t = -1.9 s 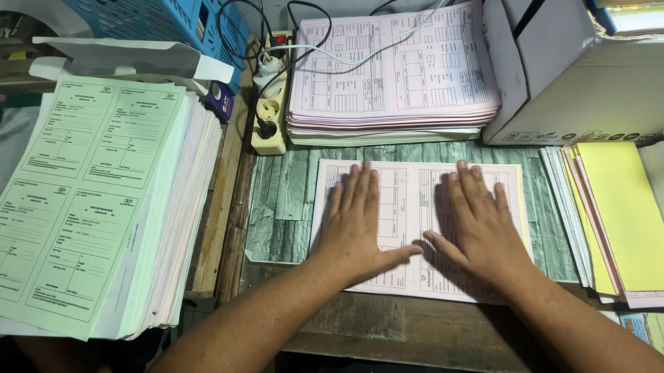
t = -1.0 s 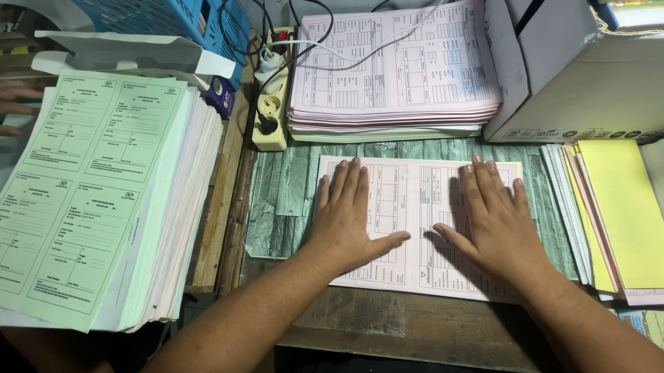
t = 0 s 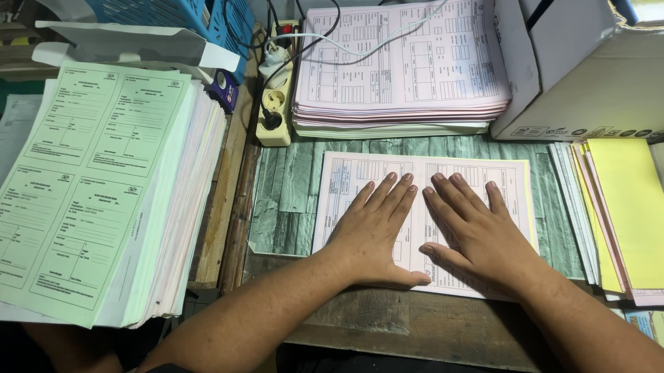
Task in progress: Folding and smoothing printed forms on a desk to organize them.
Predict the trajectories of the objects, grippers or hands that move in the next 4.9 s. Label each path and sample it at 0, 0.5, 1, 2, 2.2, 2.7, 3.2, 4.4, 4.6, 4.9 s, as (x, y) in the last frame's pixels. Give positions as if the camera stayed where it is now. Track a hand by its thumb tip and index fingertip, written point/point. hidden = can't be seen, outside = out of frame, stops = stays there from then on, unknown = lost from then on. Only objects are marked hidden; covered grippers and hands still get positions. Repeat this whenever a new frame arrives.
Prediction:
yellow printed form: (630, 212) (630, 212) (630, 212) (532, 188) (484, 213) (462, 201) (456, 202) (408, 201) (416, 218) (428, 235)
left hand: (430, 282)/(416, 187) (430, 296)/(413, 191) (430, 291)/(421, 190) (429, 265)/(428, 190) (425, 262)/(424, 192) (407, 228)/(415, 207) (390, 222)/(418, 200) (436, 290)/(420, 239) (436, 320)/(443, 260) (436, 321)/(449, 269)
right hand: (423, 248)/(424, 187) (415, 257)/(417, 196) (485, 195)/(489, 159) (574, 216)/(577, 175) (557, 228)/(553, 196) (479, 230)/(473, 213) (497, 220)/(476, 188) (461, 265)/(464, 188) (457, 287)/(440, 199) (532, 252)/(454, 215)

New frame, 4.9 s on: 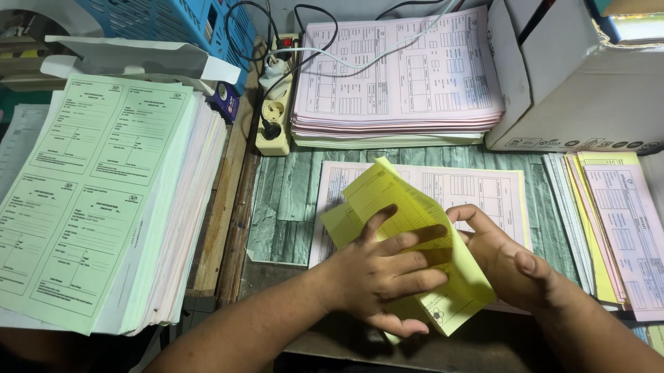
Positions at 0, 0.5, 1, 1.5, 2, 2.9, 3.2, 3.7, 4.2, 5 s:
yellow printed form: (420, 243) (442, 254) (415, 295) (377, 195) (427, 213) (430, 222) (423, 235) stops
left hand: (429, 330)/(442, 277) (420, 260)/(430, 246) (405, 251)/(408, 236) (342, 180)/(336, 161) (398, 226)/(407, 204) (345, 204)/(327, 148) (344, 217)/(329, 143) (341, 217)/(338, 161) (342, 221)/(334, 164) (363, 230)/(380, 189)
right hand: (519, 261)/(446, 224) (535, 277)/(442, 215) (514, 272)/(418, 224) (504, 318)/(510, 170) (498, 279)/(467, 214) (518, 231)/(548, 170) (513, 255)/(499, 190) (510, 254)/(494, 206) (504, 257)/(491, 212) (492, 257)/(471, 214)

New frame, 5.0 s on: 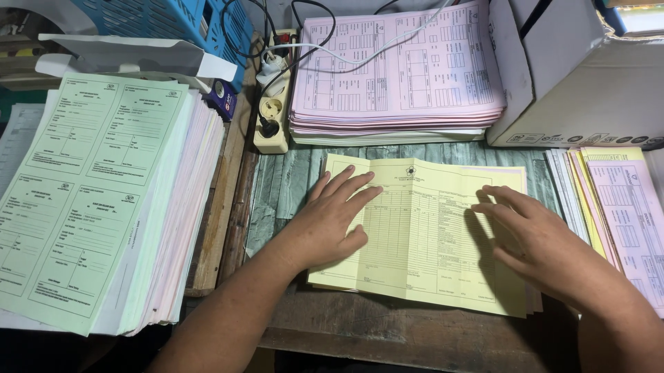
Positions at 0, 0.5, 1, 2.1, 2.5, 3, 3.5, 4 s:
left hand: (362, 228)/(380, 187) (402, 257)/(389, 183) (417, 261)/(386, 176) (415, 278)/(412, 200) (398, 255)/(372, 178) (425, 287)/(424, 209) (413, 266)/(394, 198) (428, 226)/(399, 191)
right hand: (493, 255)/(472, 211) (442, 238)/(442, 188) (431, 244)/(433, 189) (421, 256)/(429, 197) (441, 237)/(468, 180) (415, 260)/(425, 202) stops

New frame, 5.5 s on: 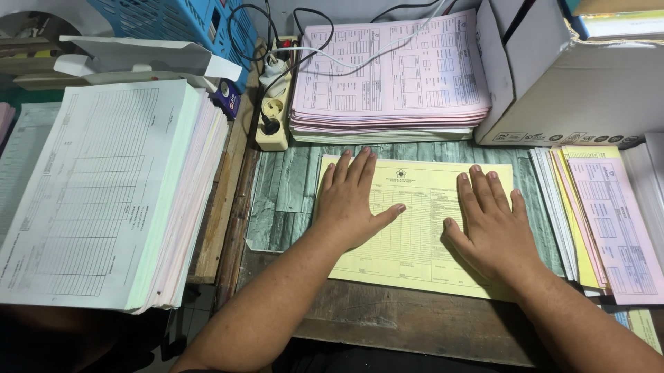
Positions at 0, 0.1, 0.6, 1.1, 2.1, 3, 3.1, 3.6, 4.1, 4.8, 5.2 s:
yellow printed form: (415, 227) (415, 227) (415, 227) (415, 227) (415, 227) (415, 227) (415, 227) (415, 227) (414, 224) (427, 180) (431, 169)
thin stack of forms with pink top sheet: hidden hidden hidden hidden hidden hidden hidden hidden (414, 223) (429, 171) (429, 158)
left hand: (403, 209)/(373, 159) (397, 202)/(370, 159) (421, 241)/(416, 194) (404, 215)/(377, 165) (400, 213)/(356, 158) (390, 201)/(353, 160) (390, 200)/(353, 159) (381, 193)/(350, 158) (368, 184)/(319, 134) (329, 173)/(324, 152) (330, 178)/(307, 147)
right hand: (444, 220)/(460, 177) (449, 220)/(460, 178) (424, 232)/(413, 184) (428, 220)/(448, 179) (423, 221)/(450, 177) (426, 218)/(450, 177) (427, 218)/(449, 176) (426, 218)/(449, 176) (427, 217)/(450, 176) (512, 175)/(599, 117) (524, 181)/(560, 156)

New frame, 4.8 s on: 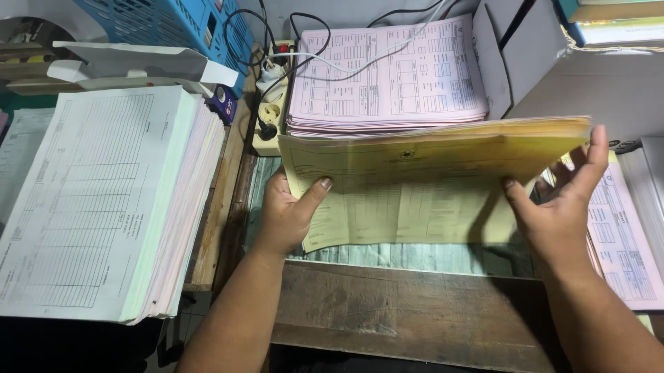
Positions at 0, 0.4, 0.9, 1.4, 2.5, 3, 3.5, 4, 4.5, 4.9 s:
yellow printed form: (425, 186) (427, 176) (427, 163) (412, 199) (410, 231) (404, 237) stops
thin stack of forms with pink top sheet: (427, 178) (428, 165) (428, 155) hidden hidden hidden hidden hidden hidden hidden
left hand: (326, 180)/(321, 158) (328, 186)/(304, 154) (312, 175)/(299, 148) (319, 182)/(315, 149) (331, 204)/(303, 171) (409, 233)/(393, 173) (410, 248)/(400, 196) (380, 227)/(339, 177) (418, 268)/(402, 201) (388, 235)/(338, 172)
right hand: (511, 181)/(597, 124) (523, 188)/(559, 163) (528, 192)/(548, 174) (506, 199)/(526, 166) (486, 218)/(509, 167) (434, 225)/(439, 175) (412, 239)/(417, 191) (440, 228)/(461, 182) (404, 257)/(408, 203) (432, 233)/(462, 185)

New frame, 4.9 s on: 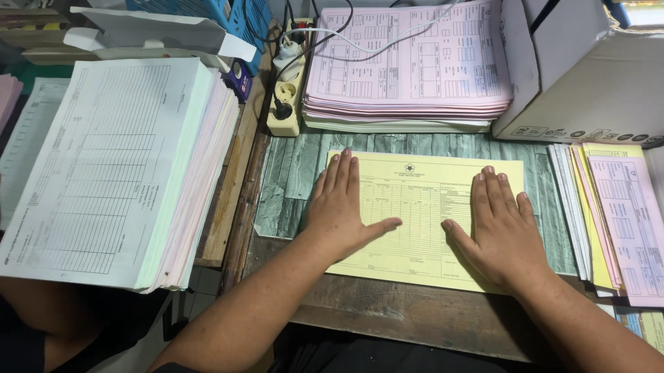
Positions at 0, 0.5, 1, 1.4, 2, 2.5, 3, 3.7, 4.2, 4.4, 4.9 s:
folded pink printed form: (633, 230) (633, 230) (575, 199) (440, 198) (453, 208) (385, 179) (420, 181) (444, 217) (410, 203) (404, 201) (399, 205)
left hand: (401, 220)/(353, 155) (382, 183)/(369, 154) (401, 200)/(396, 173) (409, 213)/(406, 198) (419, 232)/(416, 201) (412, 197)/(392, 166) (408, 209)/(410, 178) (392, 186)/(371, 158) (382, 173)/(369, 166) (379, 170)/(364, 165) (384, 174)/(364, 168)
right hand: (445, 221)/(479, 174) (583, 202)/(630, 179) (577, 203)/(576, 166) (451, 189)/(453, 175) (469, 191)/(468, 179) (454, 206)/(456, 176) (442, 223)/(440, 181) (475, 186)/(478, 186) (461, 194)/(457, 209) (456, 195)/(451, 211) (452, 190)/(450, 207)

